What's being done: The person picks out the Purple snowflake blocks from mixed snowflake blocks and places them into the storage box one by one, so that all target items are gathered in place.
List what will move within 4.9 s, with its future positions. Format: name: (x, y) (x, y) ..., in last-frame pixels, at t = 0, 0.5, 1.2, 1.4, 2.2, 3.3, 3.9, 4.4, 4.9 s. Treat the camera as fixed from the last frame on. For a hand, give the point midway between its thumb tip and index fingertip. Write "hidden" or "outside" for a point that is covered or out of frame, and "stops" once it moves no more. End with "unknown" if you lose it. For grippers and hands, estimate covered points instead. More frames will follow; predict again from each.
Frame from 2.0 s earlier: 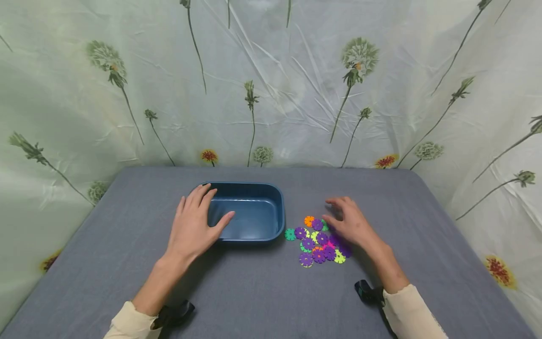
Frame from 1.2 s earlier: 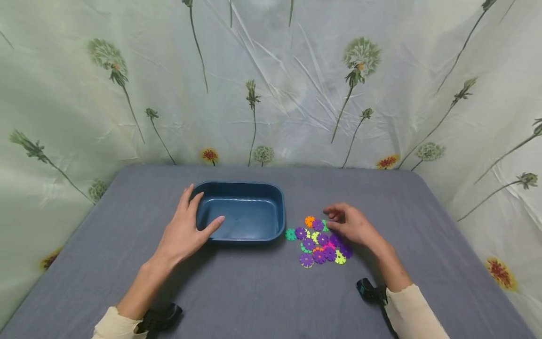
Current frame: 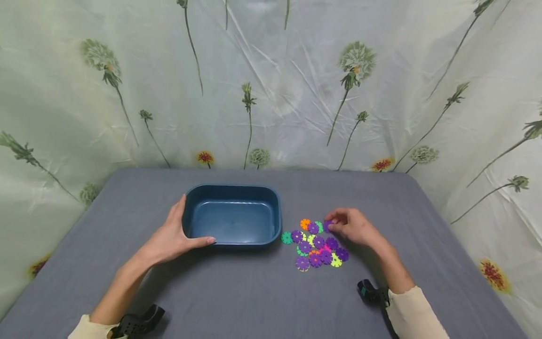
purple snowflake block: (329, 226) (315, 215) (294, 204) (290, 202) (271, 201) (260, 211) stops
right hand: (326, 226) (315, 214) (294, 205) (290, 202) (271, 200) (258, 208) (259, 207) (268, 204) (284, 206)

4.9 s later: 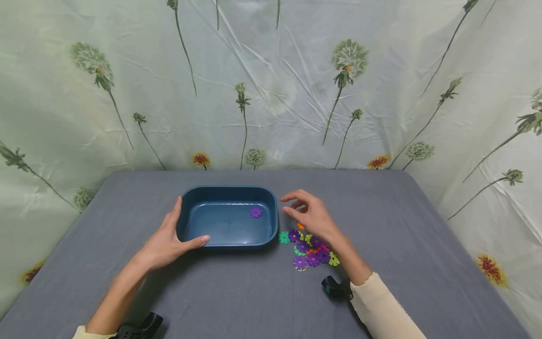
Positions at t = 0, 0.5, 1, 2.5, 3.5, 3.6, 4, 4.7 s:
purple snowflake block: (309, 228) (309, 228) (309, 226) (293, 210) (271, 206) (269, 206) (265, 209) (259, 216)
right hand: (280, 206) (298, 210) (306, 219) (293, 210) (271, 205) (269, 205) (265, 208) (258, 214)

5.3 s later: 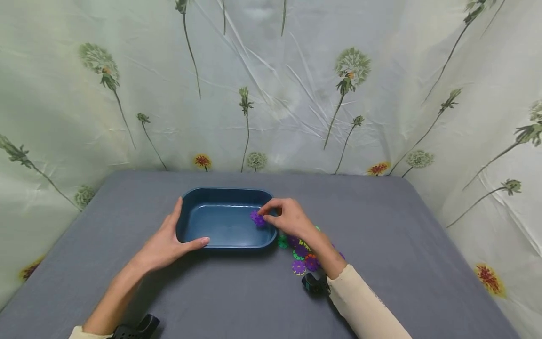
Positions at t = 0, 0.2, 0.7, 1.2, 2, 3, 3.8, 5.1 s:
purple snowflake block: (292, 241) (292, 241) (292, 241) (292, 241) (292, 241) (292, 241) (293, 237) (292, 226)
right hand: (259, 218) (258, 219) (258, 219) (258, 220) (274, 214) (291, 227) (287, 239) (289, 223)

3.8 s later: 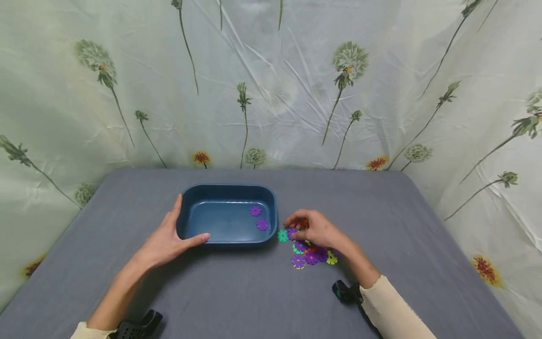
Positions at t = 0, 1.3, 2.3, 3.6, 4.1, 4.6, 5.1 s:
purple snowflake block: (292, 233) (291, 221) (278, 198) (253, 213) (249, 217) (247, 222) (248, 231)
right hand: (287, 234) (289, 218) (278, 197) (253, 211) (248, 216) (245, 221) (245, 229)

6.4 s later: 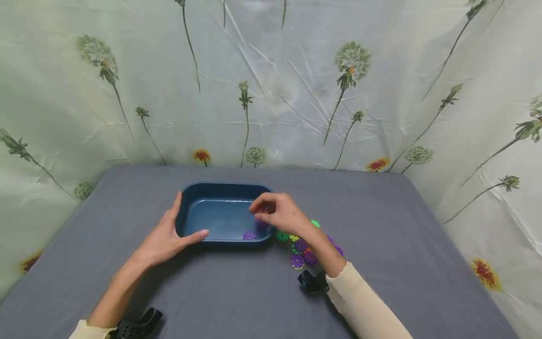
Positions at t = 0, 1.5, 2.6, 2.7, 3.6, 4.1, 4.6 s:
right hand: (251, 216) (294, 226) (314, 239) (314, 240) (320, 243) (325, 239) (325, 245)

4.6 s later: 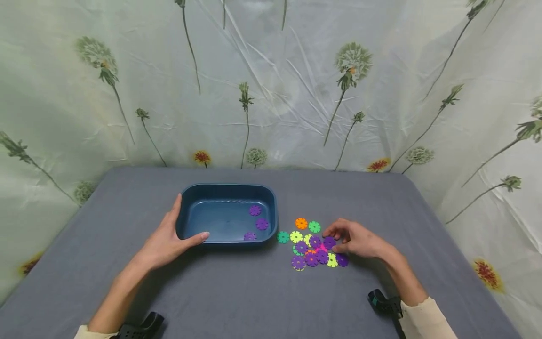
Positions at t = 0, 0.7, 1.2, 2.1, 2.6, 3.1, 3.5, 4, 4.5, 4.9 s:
purple snowflake block: (329, 242) (324, 233) (309, 220) (289, 206) (272, 205) (258, 205) (249, 204) (239, 201) stops
right hand: (326, 246) (321, 231) (308, 220) (288, 206) (270, 205) (256, 206) (246, 205) (236, 202) (234, 204) (235, 206)

